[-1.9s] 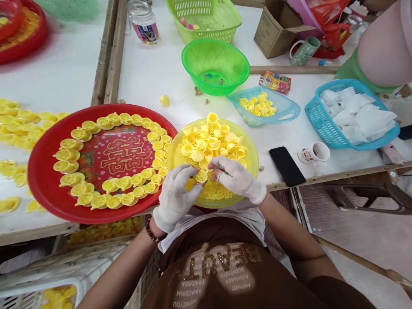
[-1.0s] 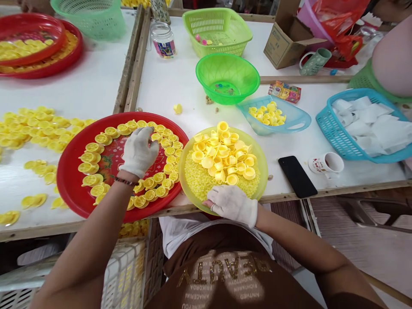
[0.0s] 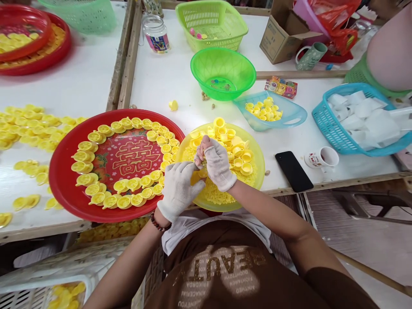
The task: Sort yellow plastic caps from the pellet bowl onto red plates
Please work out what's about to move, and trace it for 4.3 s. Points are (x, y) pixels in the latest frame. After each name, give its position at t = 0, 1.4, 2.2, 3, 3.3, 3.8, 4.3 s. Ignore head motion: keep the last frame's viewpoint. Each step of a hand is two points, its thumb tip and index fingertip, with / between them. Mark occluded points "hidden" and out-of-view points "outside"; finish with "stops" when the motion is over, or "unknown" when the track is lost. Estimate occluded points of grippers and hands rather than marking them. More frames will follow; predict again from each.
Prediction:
yellow plastic cap: (199, 169) hidden (143, 133) stops
left hand: (201, 178)/(198, 171) (170, 136)/(170, 135) (198, 177)/(195, 167) (196, 178)/(195, 172) (204, 179)/(202, 173) unknown
right hand: (203, 135)/(195, 146) (207, 201)/(211, 199) (211, 165)/(219, 180) (208, 160)/(217, 171) (212, 175)/(213, 176) (203, 203)/(200, 199) (201, 199)/(206, 198)

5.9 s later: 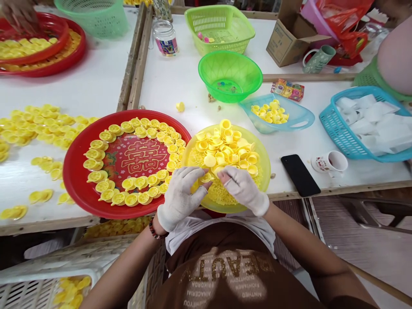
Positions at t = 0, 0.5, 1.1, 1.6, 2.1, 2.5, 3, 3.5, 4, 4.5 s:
yellow plastic cap: (208, 176) (190, 176) (160, 165) stops
yellow plastic cap: hidden hidden hidden hidden hidden (210, 171) (198, 167) (163, 154) (166, 157) (166, 157)
left hand: (210, 182)/(208, 173) (187, 179)/(186, 170) (161, 167)/(163, 161) (209, 160)/(211, 159) (208, 168)/(206, 158) (213, 177)/(212, 168) (200, 171)/(198, 162) (165, 157)/(165, 152) (215, 174)/(218, 167) (226, 179)/(229, 175)
right hand: (219, 174)/(226, 185) (219, 193)/(216, 193) (207, 202)/(207, 197) (204, 195)/(209, 196) (208, 173)/(220, 187) (225, 130)/(220, 152) (227, 155)/(230, 173) (215, 201)/(218, 200) (212, 199)/(219, 199) (229, 178)/(238, 192)

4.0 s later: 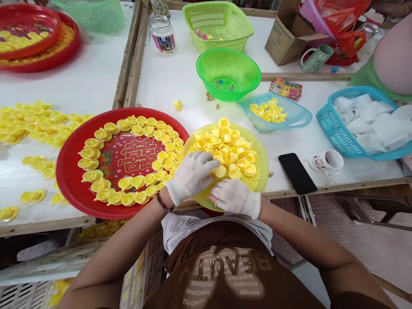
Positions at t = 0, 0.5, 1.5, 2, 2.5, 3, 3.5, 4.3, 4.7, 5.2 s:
yellow plastic cap: hidden hidden (199, 165) (200, 161) (156, 147) stops
yellow plastic cap: hidden hidden hidden hidden hidden hidden (199, 165) (207, 174) stops
left hand: (212, 173)/(215, 166) (223, 178)/(226, 174) (200, 170)/(197, 162) (196, 166)/(195, 157) (152, 150)/(155, 143) (208, 154)/(209, 154) (202, 170)/(197, 161) (200, 181)/(201, 182) (206, 184)/(199, 173) (208, 179)/(201, 174)
right hand: (209, 198)/(216, 198) (226, 177)/(235, 191) (216, 127)/(211, 145) (211, 188)/(215, 194) (209, 201)/(213, 200) (210, 181)/(221, 191) (230, 150)/(229, 167) (239, 138)/(235, 156) (221, 138)/(217, 156) (227, 135)/(219, 153)

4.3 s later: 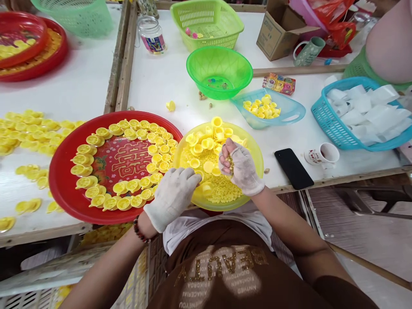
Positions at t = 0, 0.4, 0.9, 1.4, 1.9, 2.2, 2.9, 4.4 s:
yellow plastic cap: (199, 175) (202, 177) (203, 174) (207, 173) (209, 176) (144, 154) (140, 143) (143, 143)
left hand: (195, 182)/(196, 182) (201, 184)/(194, 173) (203, 180)/(196, 175) (209, 178)/(204, 171) (210, 182)/(207, 171) (152, 158)/(145, 150) (146, 144)/(143, 140) (206, 175)/(202, 169)
right hand: (230, 136)/(227, 155) (212, 138)/(209, 156) (217, 134)/(211, 153) (219, 155)/(223, 170) (214, 168)/(220, 178) (217, 193)/(221, 191) (209, 172)/(209, 168) (212, 164)/(204, 162)

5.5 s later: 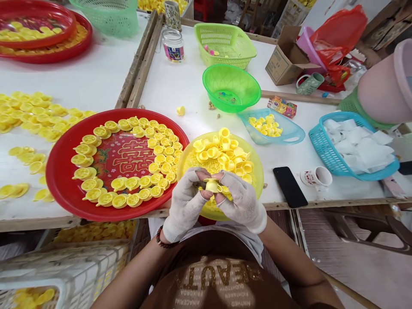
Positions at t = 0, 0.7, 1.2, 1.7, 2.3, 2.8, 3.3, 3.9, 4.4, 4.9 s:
yellow plastic cap: (211, 185) (209, 187) (187, 168) (184, 171) (211, 181) (214, 180) (183, 165) (150, 160) stops
left hand: (213, 191)/(209, 182) (210, 193)/(205, 185) (187, 165)/(185, 164) (182, 170)/(184, 166) (215, 184)/(215, 184) (215, 186)/(213, 176) (182, 171)/(181, 160) (160, 161)/(162, 152) (198, 171)/(198, 172) (201, 178)/(197, 168)
right hand: (217, 194)/(213, 178) (210, 190)/(209, 184) (214, 193)/(211, 186) (189, 193)/(190, 189) (237, 144)/(229, 161) (239, 147)/(231, 161) (208, 201)/(203, 200) (199, 202)/(201, 200) (210, 175)/(217, 189) (217, 138)/(211, 152)

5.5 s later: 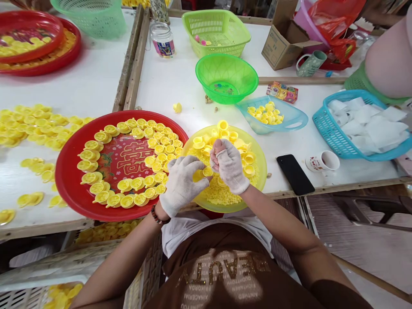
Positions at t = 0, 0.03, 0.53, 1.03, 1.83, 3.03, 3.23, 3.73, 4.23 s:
yellow plastic cap: (207, 171) (207, 171) (186, 165) (148, 152) stops
yellow plastic cap: hidden hidden hidden hidden (201, 162) (166, 150) (133, 142) (143, 143) (143, 143)
yellow plastic cap: hidden hidden hidden hidden hidden hidden (201, 146) (201, 146) (202, 165)
left hand: (209, 175)/(204, 170) (210, 175)/(204, 170) (189, 168)/(184, 162) (147, 156)/(144, 158) (195, 160)/(197, 164) (170, 156)/(166, 149) (137, 145)/(134, 141) (196, 151)/(192, 143) (203, 171)/(197, 166)
right hand: (217, 141)/(219, 155) (215, 143)/(218, 157) (202, 171)/(203, 180) (201, 193)/(200, 190) (214, 148)/(214, 165) (206, 192)/(211, 198) (208, 196)/(207, 197) (201, 196)/(207, 196) (211, 139)/(215, 157)

